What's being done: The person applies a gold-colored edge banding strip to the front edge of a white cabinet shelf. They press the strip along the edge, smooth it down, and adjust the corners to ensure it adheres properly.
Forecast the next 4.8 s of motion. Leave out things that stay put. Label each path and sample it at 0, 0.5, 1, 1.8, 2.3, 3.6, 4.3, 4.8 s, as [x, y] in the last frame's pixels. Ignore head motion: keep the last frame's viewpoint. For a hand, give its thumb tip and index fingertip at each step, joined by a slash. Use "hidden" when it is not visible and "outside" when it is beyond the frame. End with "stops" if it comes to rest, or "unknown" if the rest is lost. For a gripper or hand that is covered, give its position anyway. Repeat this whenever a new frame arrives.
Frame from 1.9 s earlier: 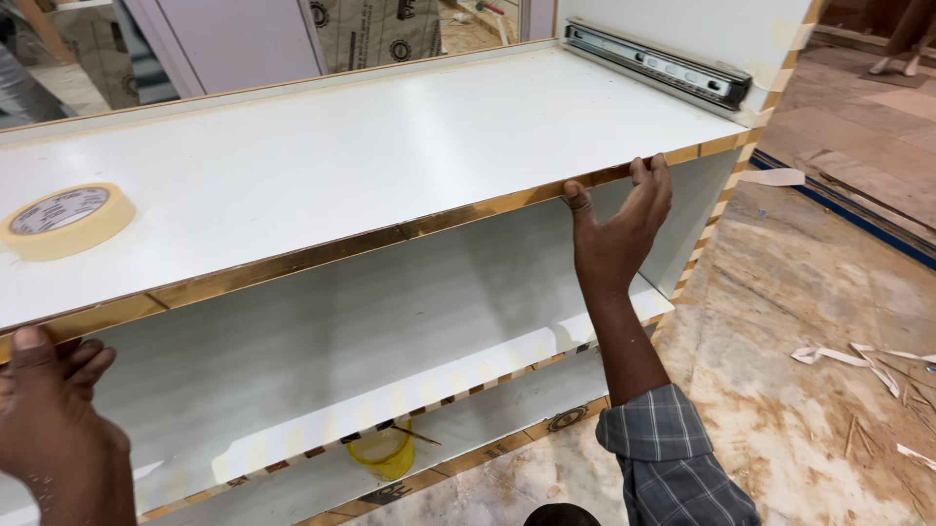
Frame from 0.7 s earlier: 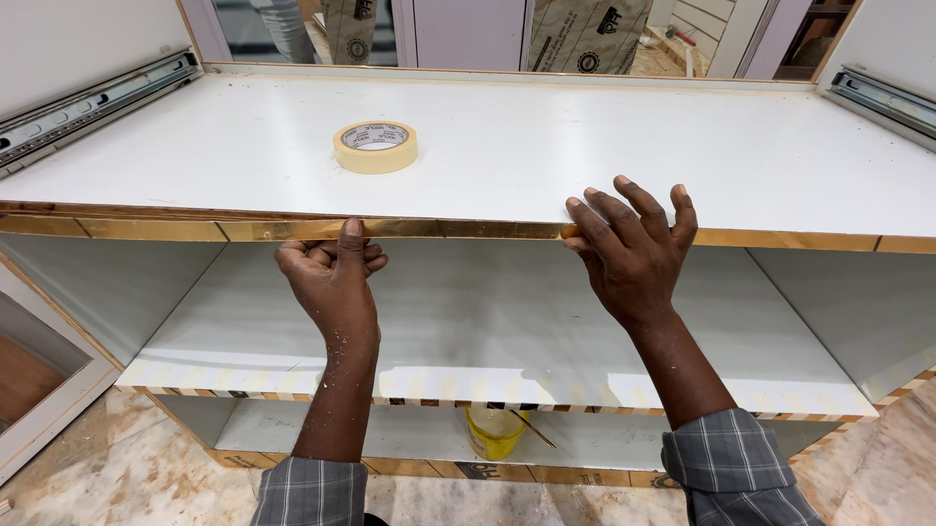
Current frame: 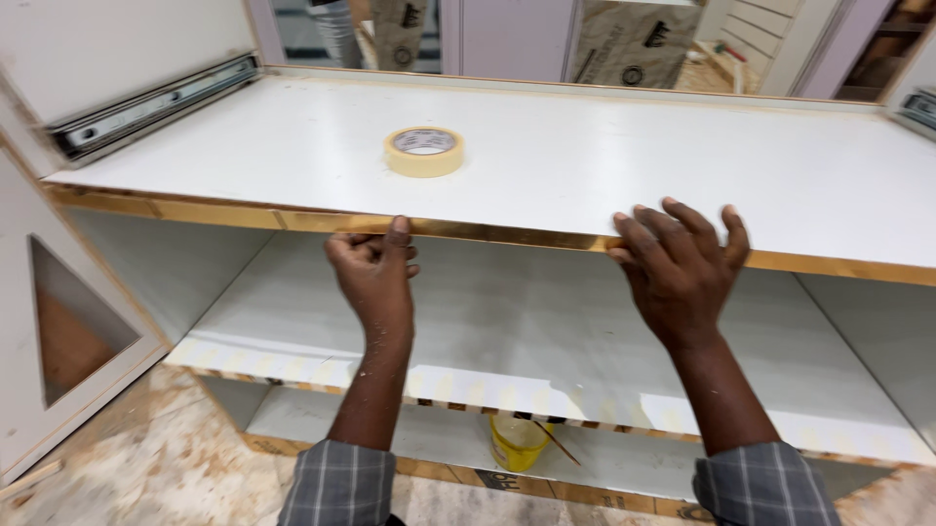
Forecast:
gold edge banding strip: [512, 235] [512, 235] [514, 236] [501, 238] [489, 237] [453, 228] stops
left hand: [400, 220]/[365, 230] [405, 219]/[370, 233] [420, 228]/[397, 207] [411, 238]/[432, 215] [430, 238]/[425, 211] [152, 214]/[136, 189] [146, 213]/[133, 187] [135, 210]/[62, 199]
right hand: [608, 245]/[622, 223] [620, 244]/[631, 223] [622, 247]/[633, 225] [546, 257]/[530, 241] [458, 249]/[440, 226] [498, 252]/[466, 234] stops

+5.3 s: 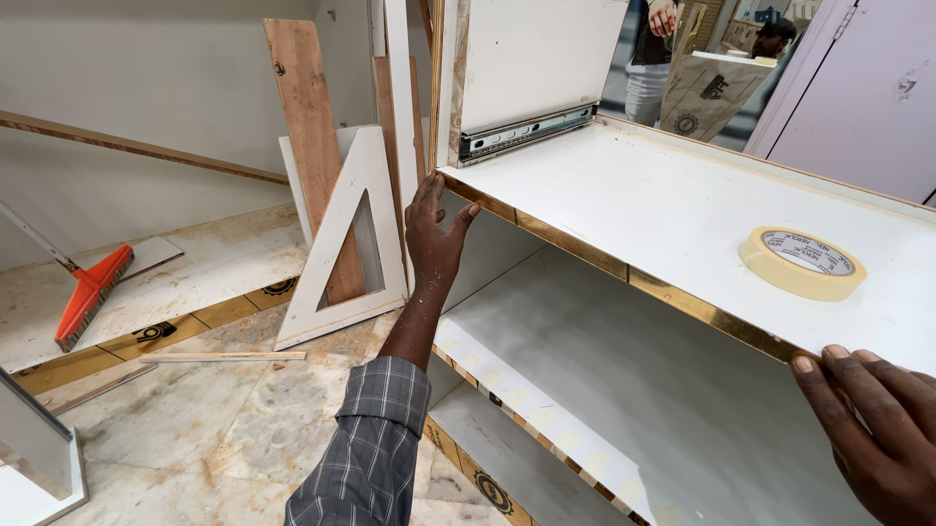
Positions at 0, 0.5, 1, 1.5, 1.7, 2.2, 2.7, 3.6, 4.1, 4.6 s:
left hand: [480, 207]/[440, 176] [481, 209]/[443, 178] [490, 206]/[452, 182] [529, 233]/[495, 201] [560, 248]/[522, 213] [635, 288]/[588, 242] [695, 350]/[679, 296] [430, 189]/[439, 160] [436, 193]/[448, 169] [457, 195]/[471, 180]

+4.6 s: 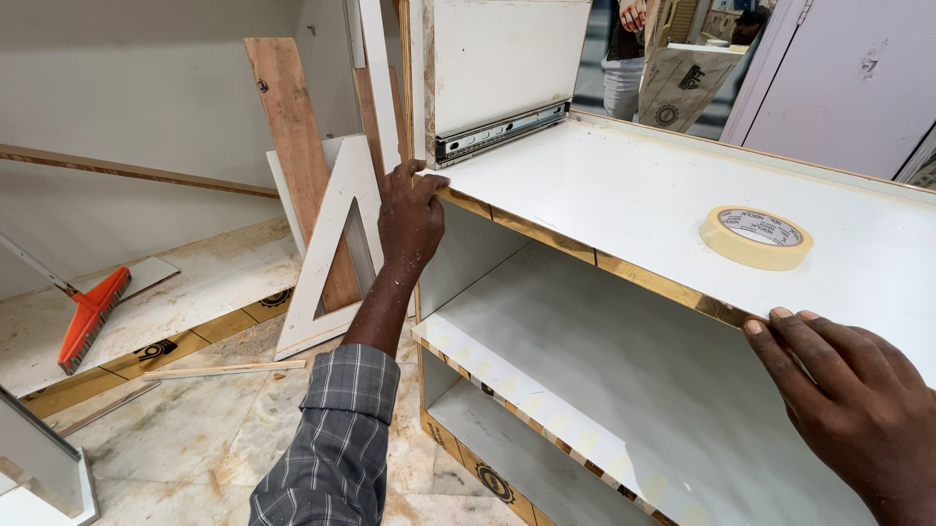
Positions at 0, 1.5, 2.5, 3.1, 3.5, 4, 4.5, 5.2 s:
left hand: [431, 200]/[444, 185] [436, 191]/[440, 186] [435, 192]/[440, 187] [432, 192]/[440, 185] [434, 192]/[441, 186] [436, 194]/[442, 185] [438, 192]/[443, 185] [472, 219]/[478, 179]

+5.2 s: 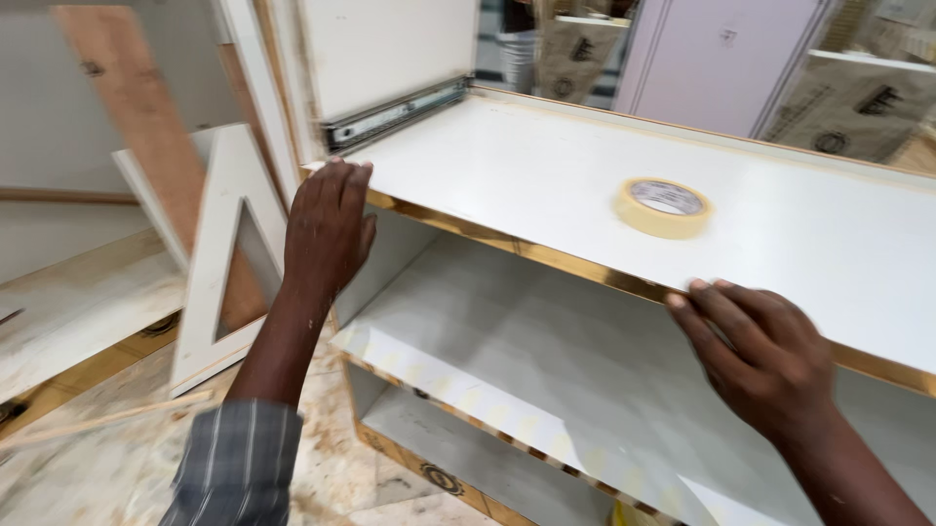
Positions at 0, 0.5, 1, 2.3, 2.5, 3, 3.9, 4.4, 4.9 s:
gold edge banding strip: [673, 298] [749, 325] [793, 326] [933, 364] [935, 369] outside [933, 368] [934, 366] outside
left hand: [371, 217]/[370, 172] [648, 296]/[655, 277] [653, 295]/[656, 257] outside outside outside outside outside outside
right hand: [690, 317]/[674, 298] [674, 321]/[676, 303] outside outside outside outside outside outside outside

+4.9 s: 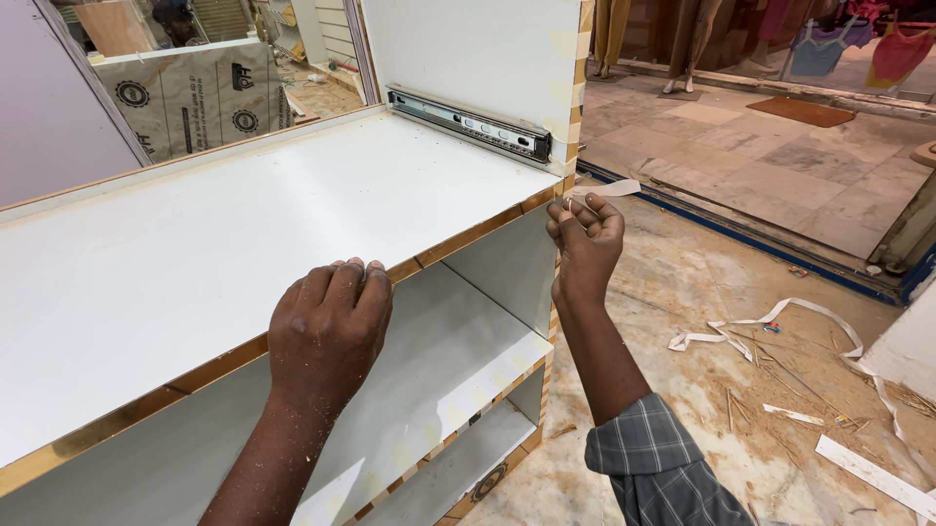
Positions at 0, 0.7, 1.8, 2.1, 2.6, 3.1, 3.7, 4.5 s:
gold edge banding strip: [219, 365] [217, 364] [213, 366] [214, 363] [281, 327] [327, 307] [357, 286] [343, 295]
left hand: [378, 281]/[370, 278] [376, 277]/[369, 278] [369, 280]/[363, 283] [374, 289]/[367, 265] [514, 220]/[522, 198] [523, 208]/[527, 193] [527, 200]/[528, 191] [525, 206]/[526, 202]
right hand: [567, 212]/[590, 196] [562, 227]/[606, 184] [550, 198]/[587, 192] [550, 197]/[590, 192] [561, 214]/[590, 194] [558, 224]/[589, 196] [564, 228]/[592, 198] [553, 236]/[572, 204]

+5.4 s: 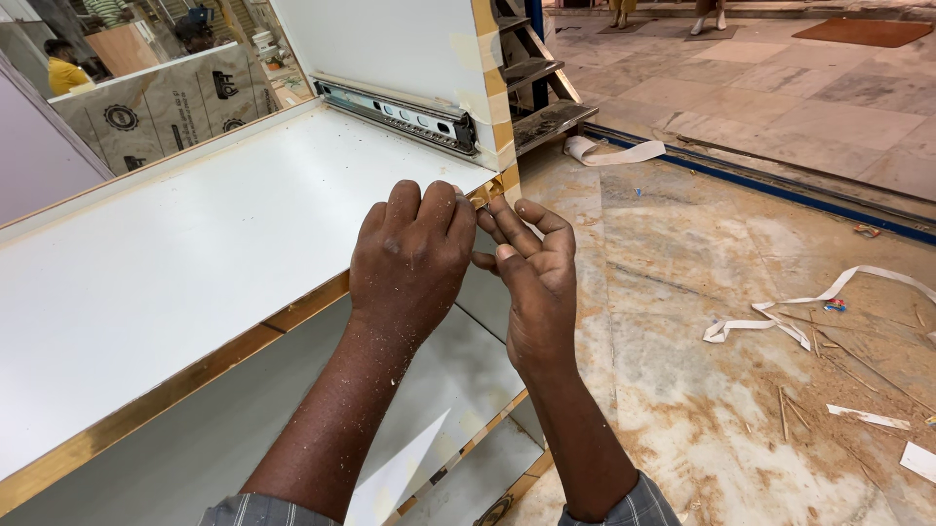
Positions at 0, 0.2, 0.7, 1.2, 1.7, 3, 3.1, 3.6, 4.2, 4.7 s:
gold edge banding strip: [190, 376] [188, 377] [170, 390] [161, 395] [67, 462] [27, 500] [34, 501] [25, 497] [30, 495] [37, 491]
left hand: [448, 220]/[448, 213] [446, 222]/[448, 212] [438, 222]/[438, 230] [442, 225]/[440, 235] [456, 222]/[453, 228] [312, 311]/[311, 301] [308, 315]/[307, 305] [305, 316]/[299, 317] stops
right hand: [504, 248]/[523, 207] [530, 245]/[545, 217] [492, 214]/[493, 178] [489, 203]/[490, 175] [490, 199]/[490, 202] [490, 232]/[490, 182] [480, 237]/[482, 186] [481, 238]/[468, 202] [501, 249]/[487, 178] [523, 250]/[482, 202]

